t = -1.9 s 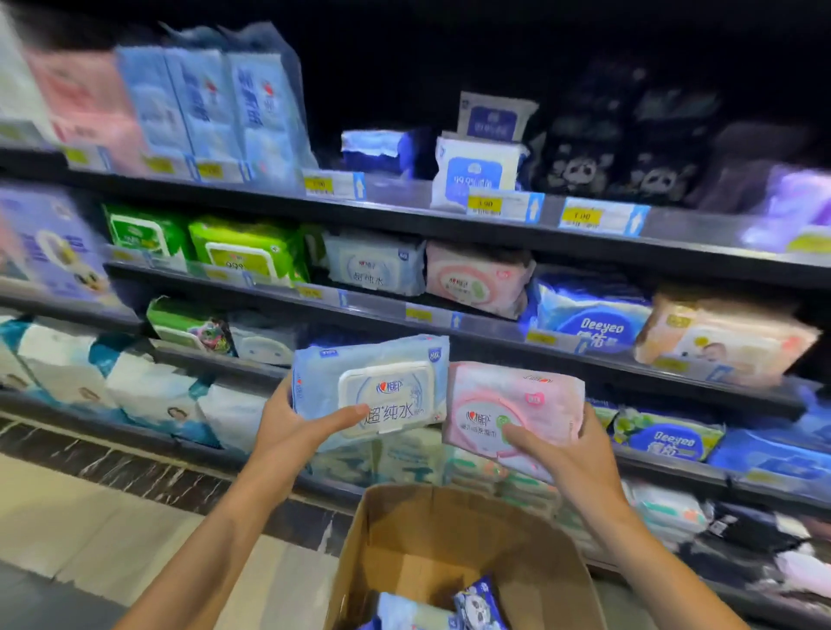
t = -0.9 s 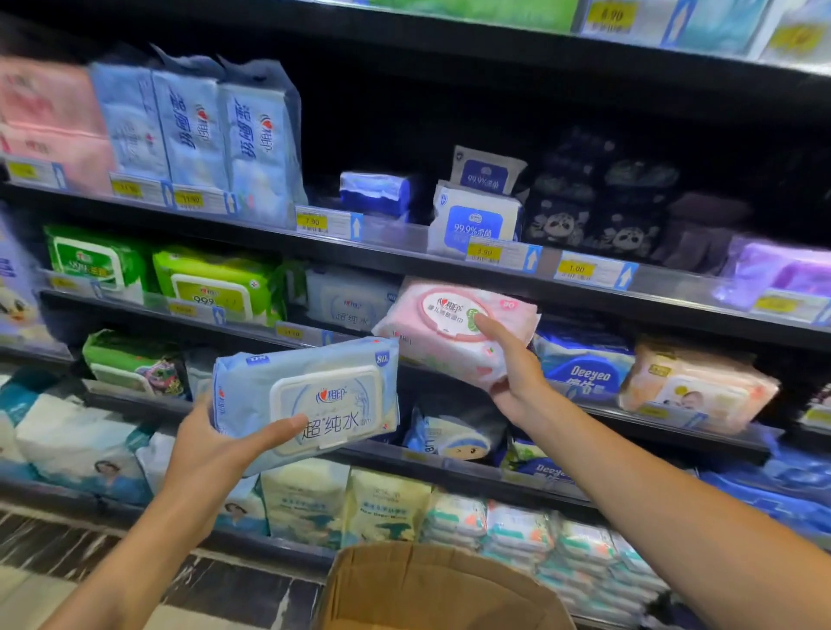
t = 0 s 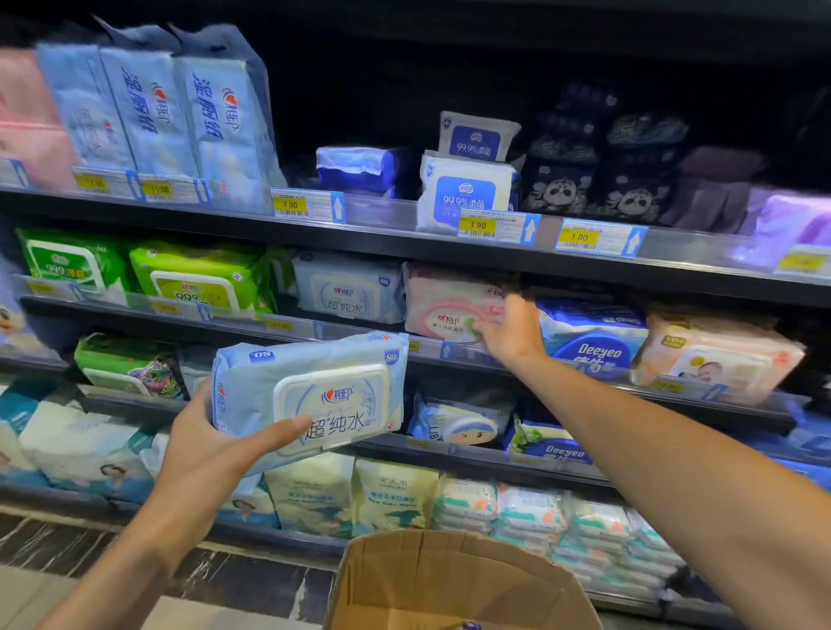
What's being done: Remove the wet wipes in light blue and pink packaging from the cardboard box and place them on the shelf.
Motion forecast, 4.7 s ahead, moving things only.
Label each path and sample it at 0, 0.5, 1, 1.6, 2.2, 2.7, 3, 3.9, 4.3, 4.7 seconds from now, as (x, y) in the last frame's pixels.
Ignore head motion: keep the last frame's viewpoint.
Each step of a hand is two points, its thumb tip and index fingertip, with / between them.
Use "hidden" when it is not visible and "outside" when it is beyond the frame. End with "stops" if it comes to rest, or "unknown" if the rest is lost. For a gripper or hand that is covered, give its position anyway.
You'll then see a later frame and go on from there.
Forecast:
light blue wet wipes pack: (310, 396) (329, 380) (343, 328) (337, 289) (346, 301) (346, 296) (349, 294) stops
left hand: (302, 433)/(268, 370) (322, 417)/(286, 361) (322, 350)/(282, 298) (309, 312)/(263, 263) (316, 329)/(312, 270) (367, 353)/(371, 315) (396, 343)/(379, 309) (397, 335)/(379, 308) (429, 471)/(423, 422) outside/(441, 623)
right hand: (470, 322)/(494, 312) (385, 383)/(416, 315) (356, 352)/(400, 290) (356, 325)/(395, 268) (371, 308)/(391, 302) (428, 348)/(436, 317) (441, 352)/(456, 321) (449, 348)/(465, 323) (494, 510)/(483, 442) outside/(545, 620)

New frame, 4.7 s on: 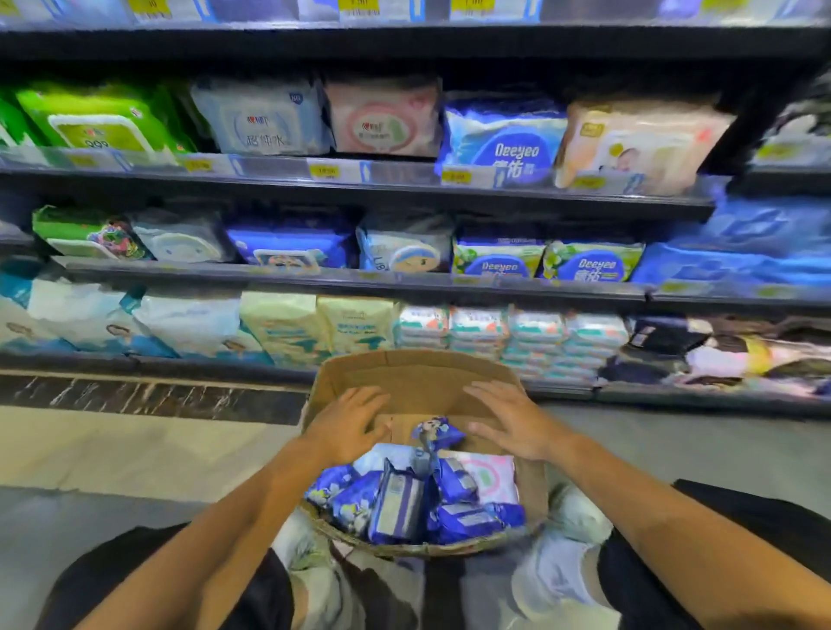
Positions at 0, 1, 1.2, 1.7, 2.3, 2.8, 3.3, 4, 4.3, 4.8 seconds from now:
light blue wet wipes pack: (390, 460) (392, 470) (389, 470) (387, 470) (386, 470) (388, 461) (391, 437) (292, 306) (203, 223) (156, 167)
pink wet wipes pack: (483, 475) (467, 458) (464, 457) (469, 465) (462, 468) (455, 467) (454, 455) (440, 317) (406, 230) (364, 153)
left hand: (391, 422)/(386, 400) (383, 463)/(357, 454) (385, 467)/(361, 460) (388, 472)/(362, 466) (378, 472)/(349, 462) (397, 461)/(358, 452) (391, 456)/(372, 417) (294, 339)/(254, 292) (212, 272)/(168, 210) (178, 211)/(131, 153)
right hand: (465, 420)/(467, 389) (470, 450)/(499, 467) (459, 442)/(500, 459) (460, 462)/(477, 469) (458, 463)/(475, 470) (432, 464)/(482, 458) (442, 463)/(477, 443) (438, 330)/(473, 293) (413, 259)/(450, 205) (367, 180)/(412, 138)

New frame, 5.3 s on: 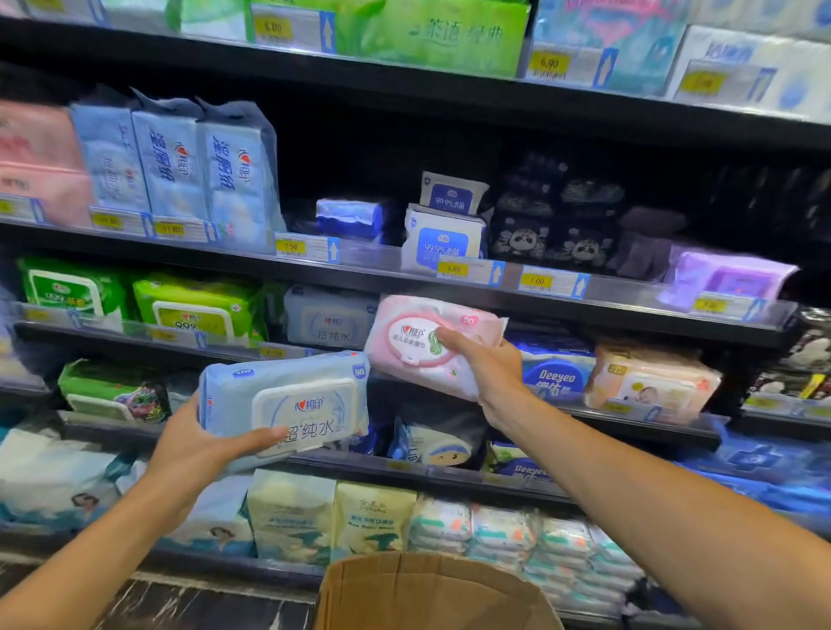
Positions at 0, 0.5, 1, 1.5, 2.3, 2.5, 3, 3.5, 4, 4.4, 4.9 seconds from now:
light blue wet wipes pack: (286, 405) (276, 412) (301, 413) (317, 408) (323, 385) (317, 356) (309, 324) (323, 311) (319, 330) (319, 326) (312, 329)
left hand: (283, 437)/(258, 390) (265, 450)/(254, 394) (291, 443)/(274, 394) (308, 444)/(290, 394) (317, 418)/(291, 365) (302, 379)/(280, 342) (284, 308)/(274, 310) (298, 288)/(283, 300) (292, 342)/(266, 309) (341, 373)/(343, 343) (352, 390)/(350, 345)
right hand: (436, 337)/(458, 335) (430, 318)/(447, 329) (439, 322)/(457, 336) (454, 357)/(447, 331) (362, 397)/(374, 350) (349, 371)/(369, 336) (337, 313)/(350, 309) (354, 307)/(369, 302) (367, 361)/(374, 329) (417, 375)/(429, 363) (442, 401)/(444, 358)

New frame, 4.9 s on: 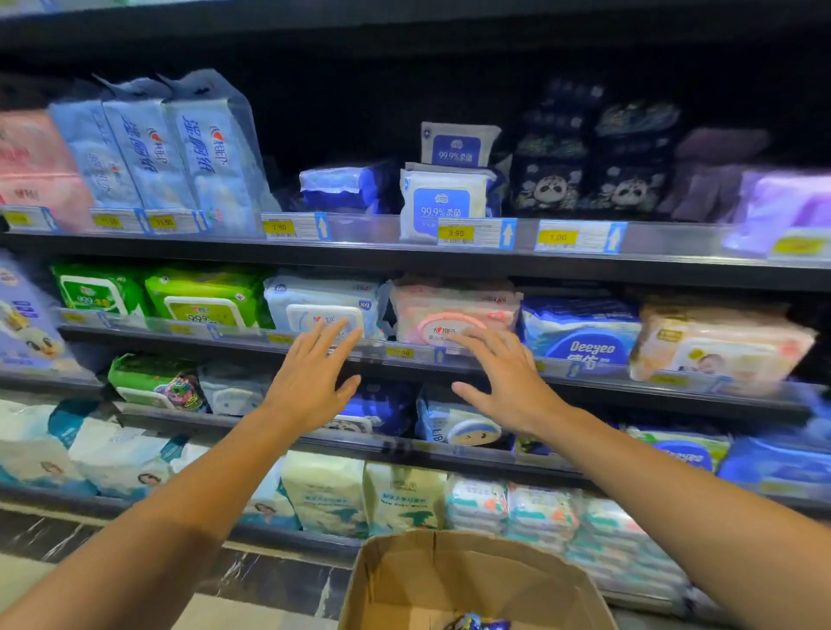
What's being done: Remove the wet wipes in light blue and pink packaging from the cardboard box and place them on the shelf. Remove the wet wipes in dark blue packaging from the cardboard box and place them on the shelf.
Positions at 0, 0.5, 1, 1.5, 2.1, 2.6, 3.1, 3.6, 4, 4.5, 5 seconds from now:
dark blue panda wipes pack: hidden outside outside outside outside outside (542, 583) (661, 452) (784, 266) (682, 153) (645, 199)
dark blue panda wipes pack: hidden outside outside outside outside outside (457, 585) (516, 441) (571, 275) (594, 128) (585, 149)
left hand: (359, 374)/(355, 326) (448, 514)/(455, 457) outside/(459, 615) outside/(455, 620) outside/(483, 609) outside/(453, 623) (455, 602)/(438, 569) (512, 462)/(487, 434) (570, 291)/(536, 259) (611, 122)/(553, 105) (590, 138)/(557, 116)
right hand: (454, 382)/(455, 335) (545, 512)/(540, 448) outside/(549, 629) outside outside outside (544, 618)/(555, 571) (670, 501)/(682, 441) (780, 318)/(809, 246) (692, 174)/(706, 118) (684, 196)/(668, 160)

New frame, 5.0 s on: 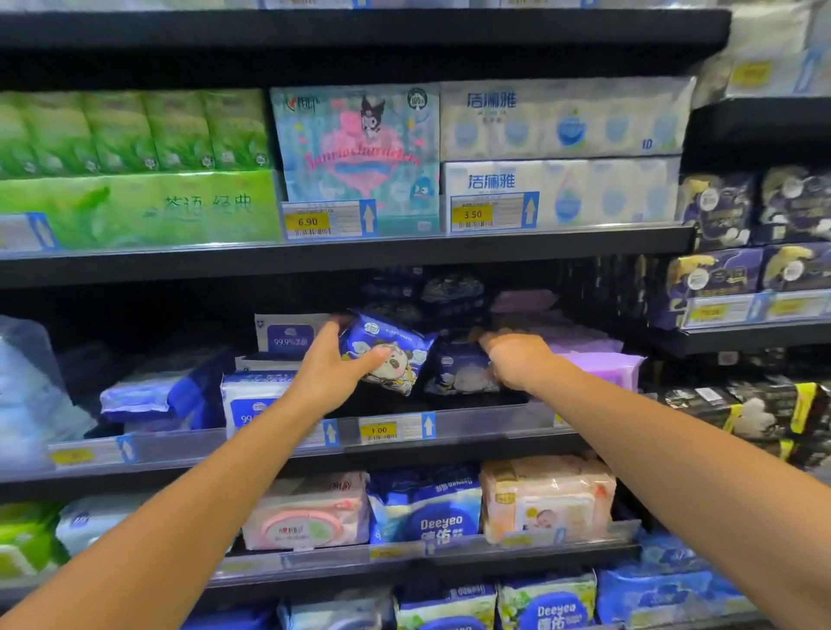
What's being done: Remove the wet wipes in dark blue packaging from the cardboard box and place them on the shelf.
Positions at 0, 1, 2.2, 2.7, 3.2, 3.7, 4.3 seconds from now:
dark blue panda wipes pack: (464, 368) (468, 368) (462, 347) (463, 346) (464, 355) (464, 355) hidden
dark blue panda wipes pack: (387, 352) (398, 373) (383, 350) (375, 351) (371, 361) (371, 361) hidden
left hand: (386, 348)/(361, 324) (432, 394)/(415, 414) (429, 383)/(410, 368) (418, 384)/(395, 382) (378, 465)/(384, 407) outside outside
right hand: (491, 366)/(475, 333) (462, 385)/(470, 396) (475, 386)/(463, 365) (463, 375)/(456, 354) (438, 461)/(426, 401) outside outside

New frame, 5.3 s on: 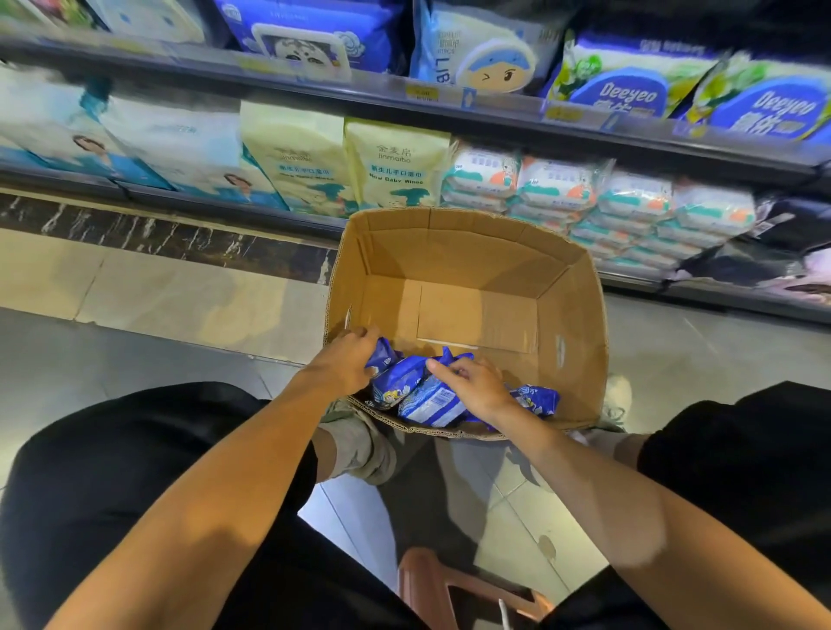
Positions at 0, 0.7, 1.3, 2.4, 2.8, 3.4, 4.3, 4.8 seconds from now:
dark blue panda wipes pack: (379, 356) (386, 360) (389, 364) (395, 344) (442, 268) hidden hidden hidden
dark blue panda wipes pack: (436, 396) (457, 394) (472, 401) (499, 391) (548, 341) outside hidden hidden
left hand: (372, 370)/(376, 335) (368, 382)/(374, 346) (372, 386)/(394, 340) (389, 361)/(391, 322) (431, 288)/(425, 250) outside unknown
right hand: (428, 362)/(449, 389) (465, 424)/(470, 362) (458, 413)/(463, 396) (504, 413)/(514, 378) (559, 372)/(561, 321) outside unknown

